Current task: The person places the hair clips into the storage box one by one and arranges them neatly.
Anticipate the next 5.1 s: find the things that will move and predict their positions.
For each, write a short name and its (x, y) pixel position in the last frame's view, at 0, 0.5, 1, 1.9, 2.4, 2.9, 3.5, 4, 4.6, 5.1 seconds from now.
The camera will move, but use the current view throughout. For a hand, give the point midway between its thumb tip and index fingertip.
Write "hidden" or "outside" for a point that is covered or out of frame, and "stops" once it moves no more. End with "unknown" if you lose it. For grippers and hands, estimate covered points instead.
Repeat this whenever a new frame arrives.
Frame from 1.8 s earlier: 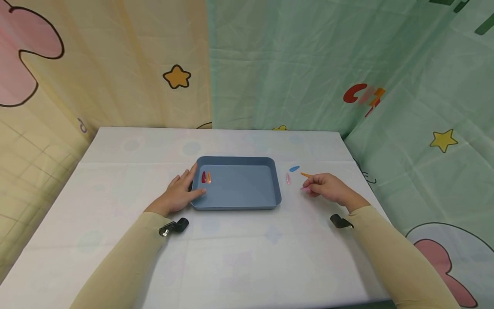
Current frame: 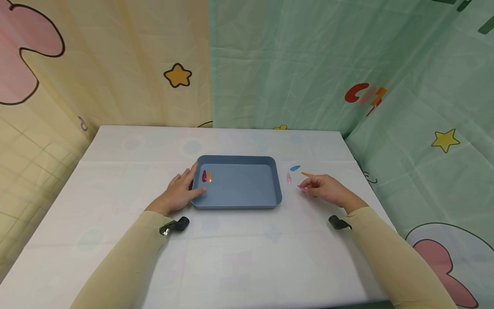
bright pink hair clip: (303, 190) (303, 190) (304, 189) (298, 185) (295, 185) (293, 186) (291, 184) (286, 181) (266, 172) (232, 169)
right hand: (302, 191) (302, 191) (301, 191) (296, 186) (291, 186) (289, 187) (289, 185) (282, 179) (261, 171) (227, 167)

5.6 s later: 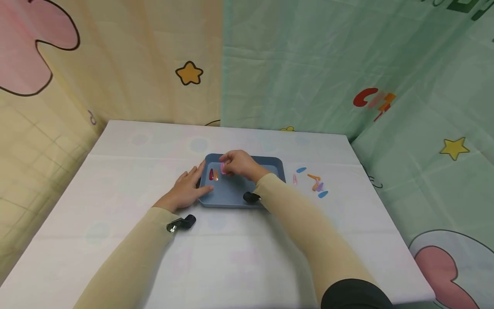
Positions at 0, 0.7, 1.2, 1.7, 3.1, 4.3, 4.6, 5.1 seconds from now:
right hand: (219, 166) (217, 173) (218, 174) (218, 173) (302, 158) (314, 175) stops

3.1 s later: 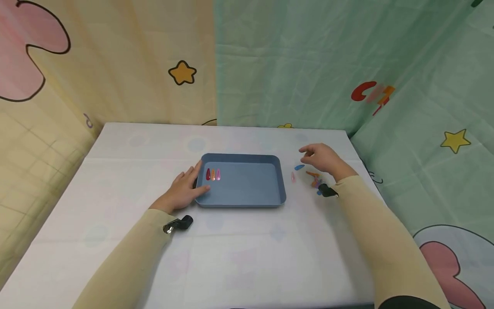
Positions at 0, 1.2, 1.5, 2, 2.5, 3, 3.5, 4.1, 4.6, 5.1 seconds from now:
right hand: (299, 156) (312, 172) (311, 172) (311, 173) (311, 176) (312, 179) (313, 181) stops

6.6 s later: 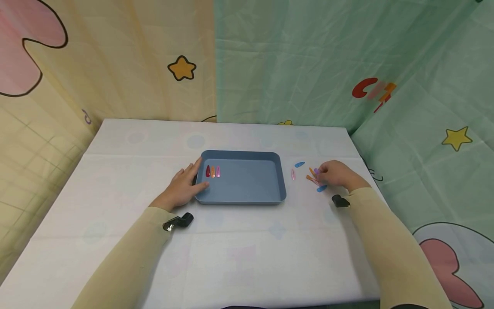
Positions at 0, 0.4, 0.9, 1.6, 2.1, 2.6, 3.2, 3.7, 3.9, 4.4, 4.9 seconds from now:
purple hair clip: (316, 173) (315, 162) (282, 158) (236, 157) (226, 155) (225, 162) (223, 169) stops
right hand: (317, 178) (311, 163) (280, 154) (233, 154) (222, 156) (220, 162) (220, 167) stops

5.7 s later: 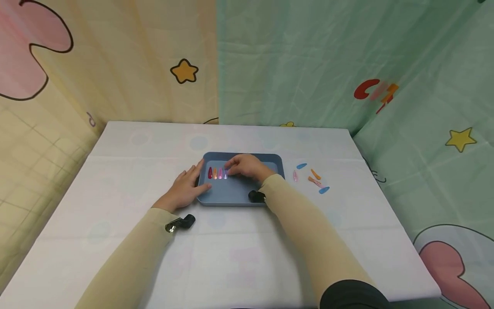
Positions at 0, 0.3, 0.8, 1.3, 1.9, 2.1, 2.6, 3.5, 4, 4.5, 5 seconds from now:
right hand: (224, 170) (229, 164) (254, 150) (281, 149) (292, 161) (293, 164) (294, 173) stops

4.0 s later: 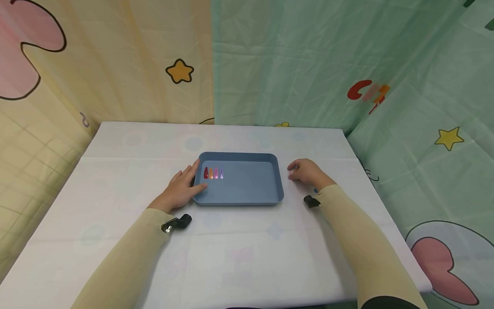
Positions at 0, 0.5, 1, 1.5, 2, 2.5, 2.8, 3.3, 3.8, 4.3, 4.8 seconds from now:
light pink hair clip: (290, 173) (291, 174) (290, 172) (290, 168) (289, 161) (285, 159) (282, 159) (280, 161) (279, 162) (277, 163) (274, 162)
right hand: (288, 174) (288, 174) (287, 174) (288, 169) (286, 162) (281, 159) (279, 159) (276, 161) (275, 163) (273, 165) (270, 162)

